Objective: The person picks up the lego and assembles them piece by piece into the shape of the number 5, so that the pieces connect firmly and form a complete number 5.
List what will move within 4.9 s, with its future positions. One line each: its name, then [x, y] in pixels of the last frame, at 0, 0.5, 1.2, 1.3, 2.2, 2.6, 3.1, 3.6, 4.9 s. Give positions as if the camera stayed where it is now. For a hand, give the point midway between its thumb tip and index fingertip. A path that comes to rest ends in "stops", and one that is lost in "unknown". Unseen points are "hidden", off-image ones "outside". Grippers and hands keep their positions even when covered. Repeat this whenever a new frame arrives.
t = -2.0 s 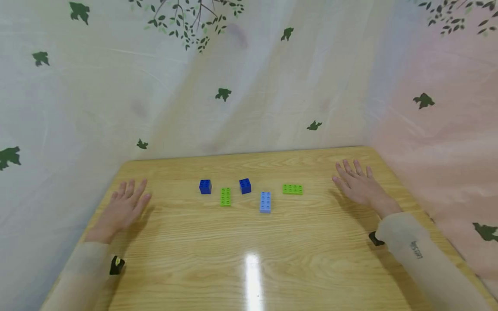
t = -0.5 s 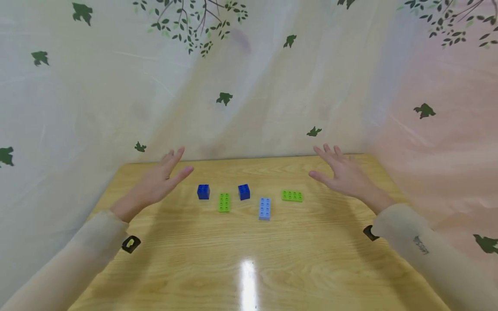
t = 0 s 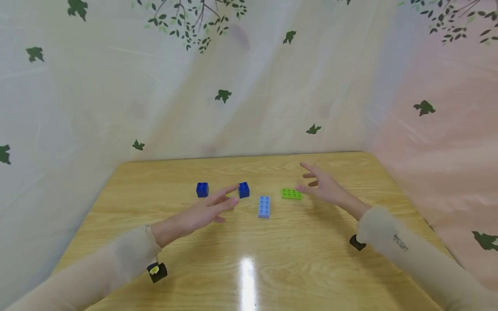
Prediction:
lime green flat lego plate: [291, 194] [291, 193] [276, 220] [271, 223] [249, 223] [249, 223] [249, 224] [249, 224] hidden
left hand: [237, 191] [253, 211] [262, 219] [260, 218] [244, 221] stops
right hand: [300, 175] [293, 194] [279, 221] [274, 223] [253, 222] [254, 221] [255, 201] [245, 182] [244, 189]

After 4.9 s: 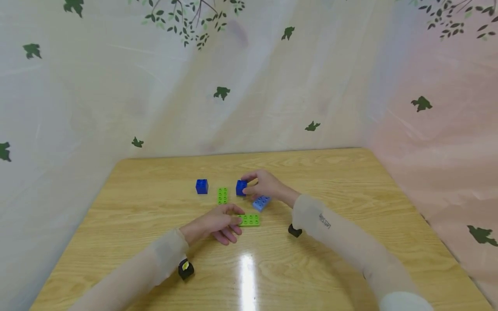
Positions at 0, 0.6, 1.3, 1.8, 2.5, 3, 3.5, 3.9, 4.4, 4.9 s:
dark blue square lego brick: [241, 188] [253, 200] [254, 216] stops
right hand: [243, 185] [255, 197] [256, 215] [255, 214] [256, 215] [255, 214] [255, 214] [260, 204] [266, 198] [267, 204]

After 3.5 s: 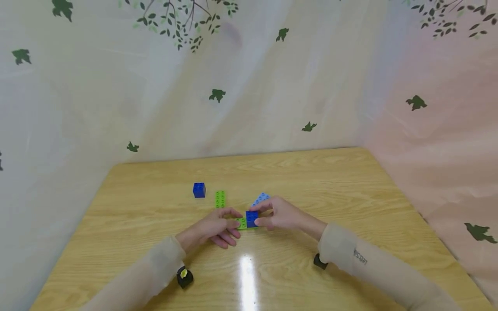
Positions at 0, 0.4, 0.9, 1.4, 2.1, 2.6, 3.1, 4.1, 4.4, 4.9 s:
light blue long lego brick: [261, 200] [261, 200] [261, 200] [260, 205] [259, 206] [254, 203] [246, 211] stops
left hand: [242, 220] [241, 218] [249, 215] [252, 218] [246, 212] [236, 200] [241, 208] [242, 212] stops
right hand: [253, 217] [258, 207] [264, 200] [265, 206] [266, 204] [260, 203] [253, 212] stops

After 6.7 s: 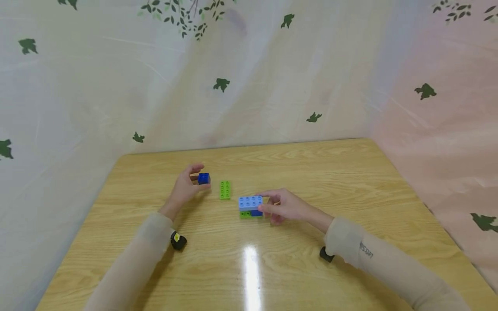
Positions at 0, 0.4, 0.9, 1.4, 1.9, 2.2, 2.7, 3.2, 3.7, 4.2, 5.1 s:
dark blue square lego brick: [204, 179] [205, 181] [206, 181] [214, 178] [234, 188] [241, 195] stops
left hand: [207, 176] [207, 180] [207, 181] [215, 178] [236, 188] [244, 195] stops

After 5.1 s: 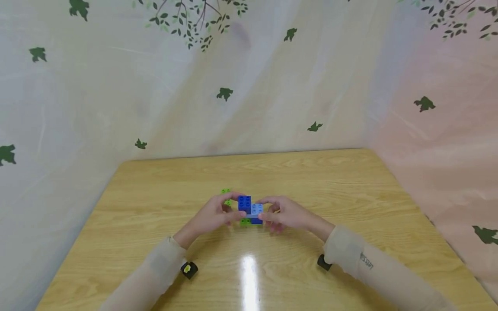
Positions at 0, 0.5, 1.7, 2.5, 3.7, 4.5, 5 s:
lime green flat lego plate: [226, 197] [226, 197] [227, 196] [226, 195] [238, 186] [256, 200] [255, 199]
left hand: [247, 206] [247, 206] [229, 197] [228, 195] [232, 187] [248, 198] [247, 199]

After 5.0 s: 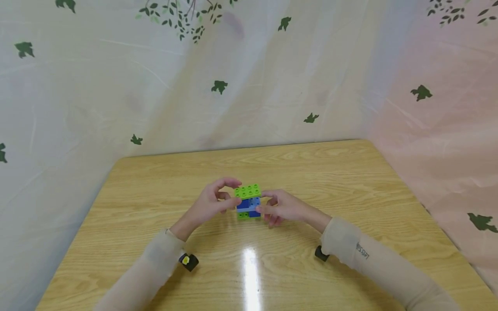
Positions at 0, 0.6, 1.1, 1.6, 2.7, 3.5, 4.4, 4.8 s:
dark blue square lego brick: [244, 203] [246, 205] [247, 204] [247, 205] [250, 204] [244, 211] [244, 190] [243, 189]
lime green flat lego plate: [247, 191] [249, 193] [248, 193] [249, 195] [251, 192] [248, 199] [248, 180] [247, 180]
left hand: [242, 192] [245, 194] [245, 196] [246, 196] [247, 193] [241, 201] [241, 182] [241, 181]
right hand: [255, 204] [255, 204] [255, 205] [255, 205] [258, 196] [256, 200] [258, 181] [257, 181]

